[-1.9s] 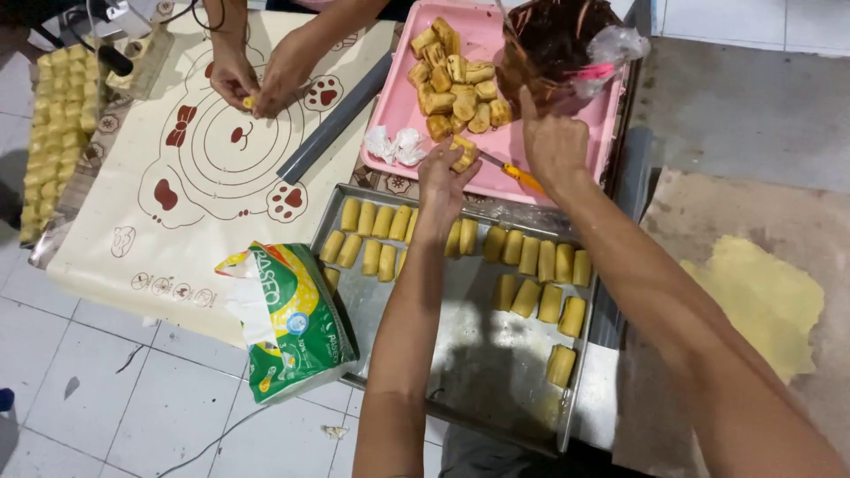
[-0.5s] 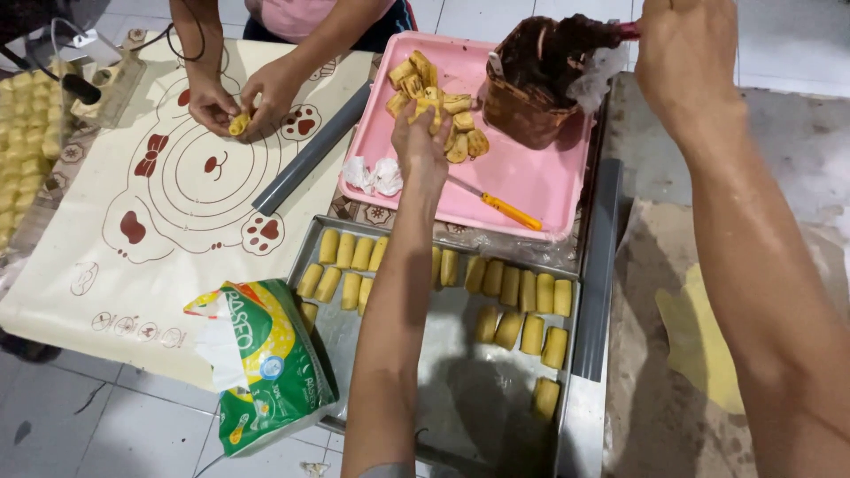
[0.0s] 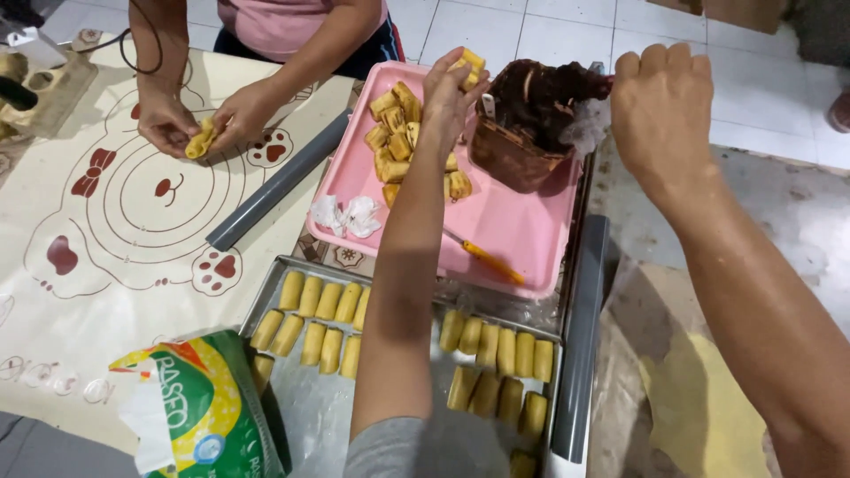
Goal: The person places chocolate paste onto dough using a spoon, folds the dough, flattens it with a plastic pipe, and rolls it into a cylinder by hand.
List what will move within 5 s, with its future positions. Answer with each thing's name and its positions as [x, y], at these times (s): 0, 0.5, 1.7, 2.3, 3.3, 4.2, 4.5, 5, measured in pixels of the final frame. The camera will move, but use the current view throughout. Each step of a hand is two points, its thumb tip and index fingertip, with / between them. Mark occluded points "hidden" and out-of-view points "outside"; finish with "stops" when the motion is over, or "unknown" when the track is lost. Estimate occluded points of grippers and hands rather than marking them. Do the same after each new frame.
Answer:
bunch of banana pieces: [469, 68] [503, 53] [479, 121] [484, 121] [475, 135] stops
pink-handled spatula spoon: [591, 85] [589, 85] [567, 167] [553, 170] [550, 192] [554, 218] [556, 210] [572, 174]
container of chocolate paste: [525, 126] [537, 126] [520, 193] [521, 192] [524, 199] stops
left hand: [468, 69]/[462, 48] [502, 58]/[498, 34] [481, 122]/[471, 99] [490, 124]/[480, 102] [442, 117]/[474, 110] [438, 118]/[476, 110] stops
right hand: [654, 96]/[642, 91] [644, 110]/[631, 106] [617, 175]/[607, 200] [597, 177]/[578, 189] [561, 203]/[562, 186] [580, 230]/[571, 224] [581, 226]/[570, 223] [628, 215]/[608, 225]

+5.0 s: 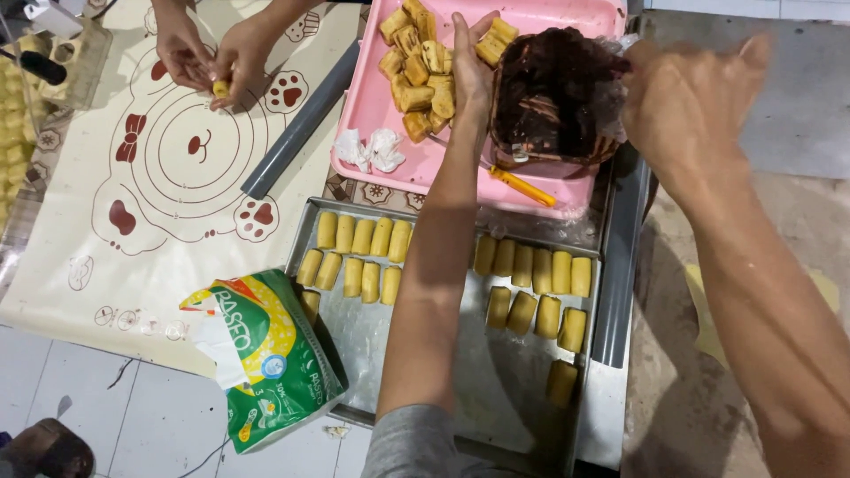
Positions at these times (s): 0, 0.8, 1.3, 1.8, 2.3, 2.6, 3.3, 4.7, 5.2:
bunch of banana pieces: [495, 41] [500, 39] [498, 45] [488, 48] [503, 17] [526, 21] [562, 63] [570, 70] [574, 63]
pink-handled spatula spoon: [604, 62] [583, 57] [586, 76] [609, 68] [653, 30] [660, 26] [663, 66] [674, 70] [703, 53]
container of chocolate paste: [551, 106] [547, 99] [548, 106] [550, 110] [589, 148] stops
left hand: [456, 19]/[498, 11] [457, 15]/[503, 11] [457, 19]/[500, 15] [447, 25]/[488, 20] outside [529, 43]/outside [585, 95]/[558, 20] [593, 101]/[569, 10] [593, 98]/[585, 6]
right hand: [670, 101]/[647, 116] [593, 51]/[576, 37] [615, 66]/[598, 60] [649, 56]/[632, 47] [691, 59]/[683, 36] [697, 58]/[691, 32] [699, 102]/[697, 82] [748, 88]/[729, 79] [802, 41]/[768, 50]

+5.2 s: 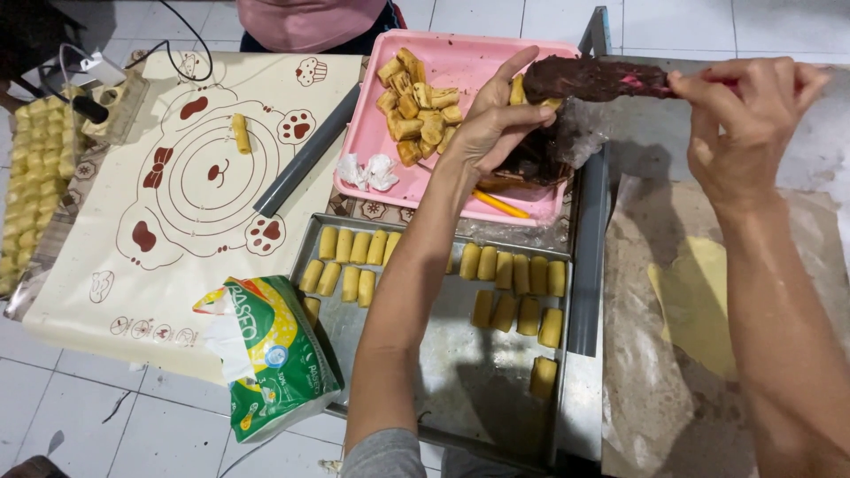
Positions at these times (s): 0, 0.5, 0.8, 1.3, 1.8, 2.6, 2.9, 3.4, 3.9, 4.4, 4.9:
bunch of banana pieces: [531, 93] [527, 88] [521, 89] [516, 95] [511, 99] [464, 96] [473, 101] [493, 109] [496, 111] [490, 105] [491, 99]
pink-handled spatula spoon: [627, 81] [640, 68] [658, 65] [625, 93] [628, 96] [595, 106] [592, 107] [582, 130] [585, 123] [575, 124] [575, 121]
left hand: [547, 118]/[538, 50] [542, 117]/[531, 47] [533, 122]/[508, 29] [515, 126]/[502, 30] [509, 131]/[506, 39] [468, 130]/[458, 56] [477, 132]/[472, 53] [497, 138]/[487, 62] [501, 137]/[487, 85] [476, 83]/[489, 87] [468, 80]/[487, 94]
right hand: [698, 70]/[672, 77] [731, 49]/[691, 67] [737, 72]/[715, 60] [676, 116]/[669, 88] [697, 112]/[669, 88] [624, 127]/[624, 106] [626, 129]/[626, 111] [606, 160]/[608, 142] [610, 154]/[611, 132] [616, 157]/[604, 137] [611, 156]/[606, 138]

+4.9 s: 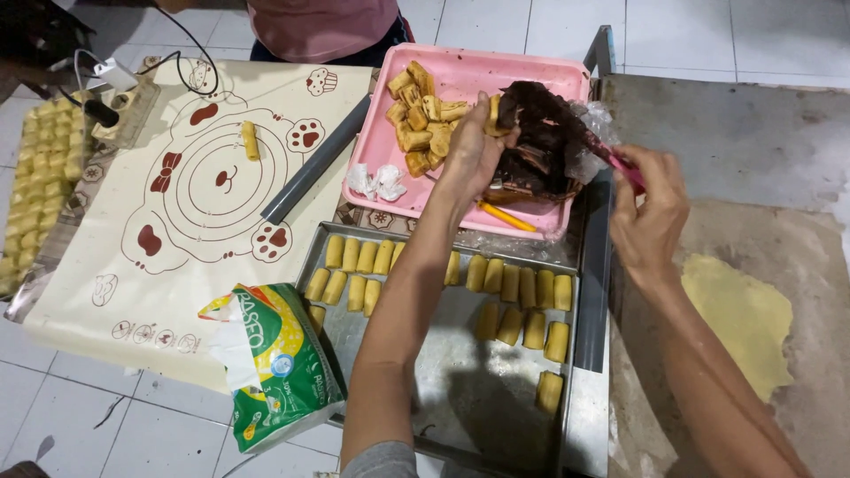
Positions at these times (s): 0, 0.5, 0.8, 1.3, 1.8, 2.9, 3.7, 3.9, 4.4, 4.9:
bunch of banana pieces: [501, 114] [506, 112] [521, 96] [521, 94] [500, 83] [476, 116] [481, 106] [470, 110] [450, 114] [478, 66]
left hand: [479, 96]/[497, 109] [481, 94]/[505, 100] [501, 89]/[516, 92] [507, 94]/[515, 85] [478, 85]/[484, 74] [474, 122]/[466, 105] [477, 119]/[469, 99] [470, 124]/[453, 96] [449, 117]/[422, 90] [472, 76]/[462, 54]
right hand: [619, 173]/[614, 156] [610, 176]/[604, 162] [616, 172]/[613, 155] [620, 175]/[617, 159] [641, 171]/[636, 155] [609, 170]/[606, 145] [622, 174]/[609, 147] [632, 177]/[615, 146] [620, 168]/[602, 135] [609, 164]/[600, 143]

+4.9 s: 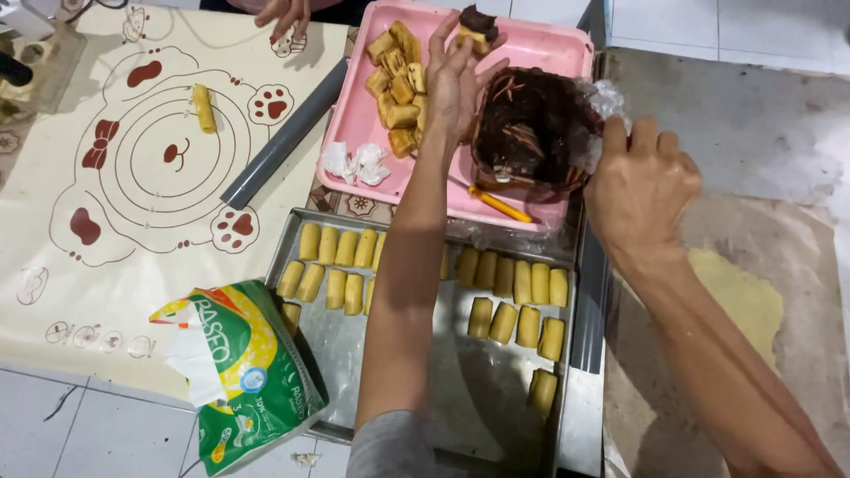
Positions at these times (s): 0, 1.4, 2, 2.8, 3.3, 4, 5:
bunch of banana pieces: [475, 29] [482, 41] [477, 44] [507, 66] [543, 49] [547, 55] [521, 59]
pink-handled spatula spoon: [584, 119] [558, 139] [569, 137] [639, 123] [661, 112] [641, 101] [619, 113]
container of chocolate paste: [531, 133] [532, 137] [532, 135] [533, 155] stops
left hand: [469, 41]/[457, 13] [473, 47]/[469, 20] [474, 55]/[460, 31] [494, 69]/[488, 53] [528, 56]/[521, 35] [532, 68]/[528, 29] [541, 91]/[500, 52]
right hand: [628, 155]/[620, 131] [593, 139]/[565, 126] [615, 154]/[599, 135] [665, 170]/[669, 138] [677, 153]/[690, 123] [671, 145]/[678, 136] [646, 156]/[652, 138]

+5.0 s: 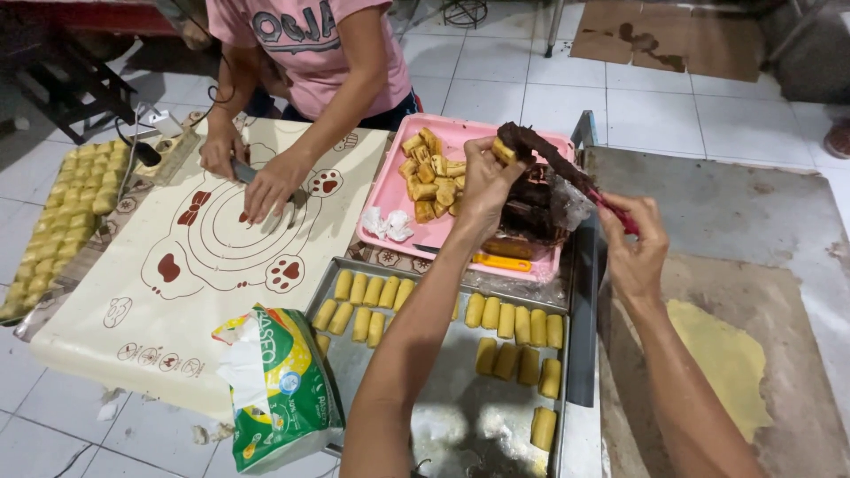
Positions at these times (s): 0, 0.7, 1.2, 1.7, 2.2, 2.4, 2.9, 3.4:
bunch of banana pieces: [509, 147] [513, 149] [499, 164] [491, 165] [486, 162] [489, 161] [494, 166] [492, 180]
pink-handled spatula spoon: [579, 181] [607, 182] [598, 184] [579, 196] [575, 210] [570, 208] [585, 195] [589, 185]
left hand: [524, 167]/[494, 143] [529, 171]/[510, 145] [502, 190]/[497, 158] [498, 188]/[483, 162] [494, 184]/[476, 162] [498, 181]/[479, 159] [501, 186]/[484, 159] [496, 198]/[485, 171]
right hand: [603, 211]/[605, 198] [633, 208]/[634, 194] [625, 218]/[623, 202] [614, 227]/[613, 213] [609, 234]/[608, 220] [603, 229]/[603, 216] [634, 216]/[632, 205] [634, 211]/[633, 197]

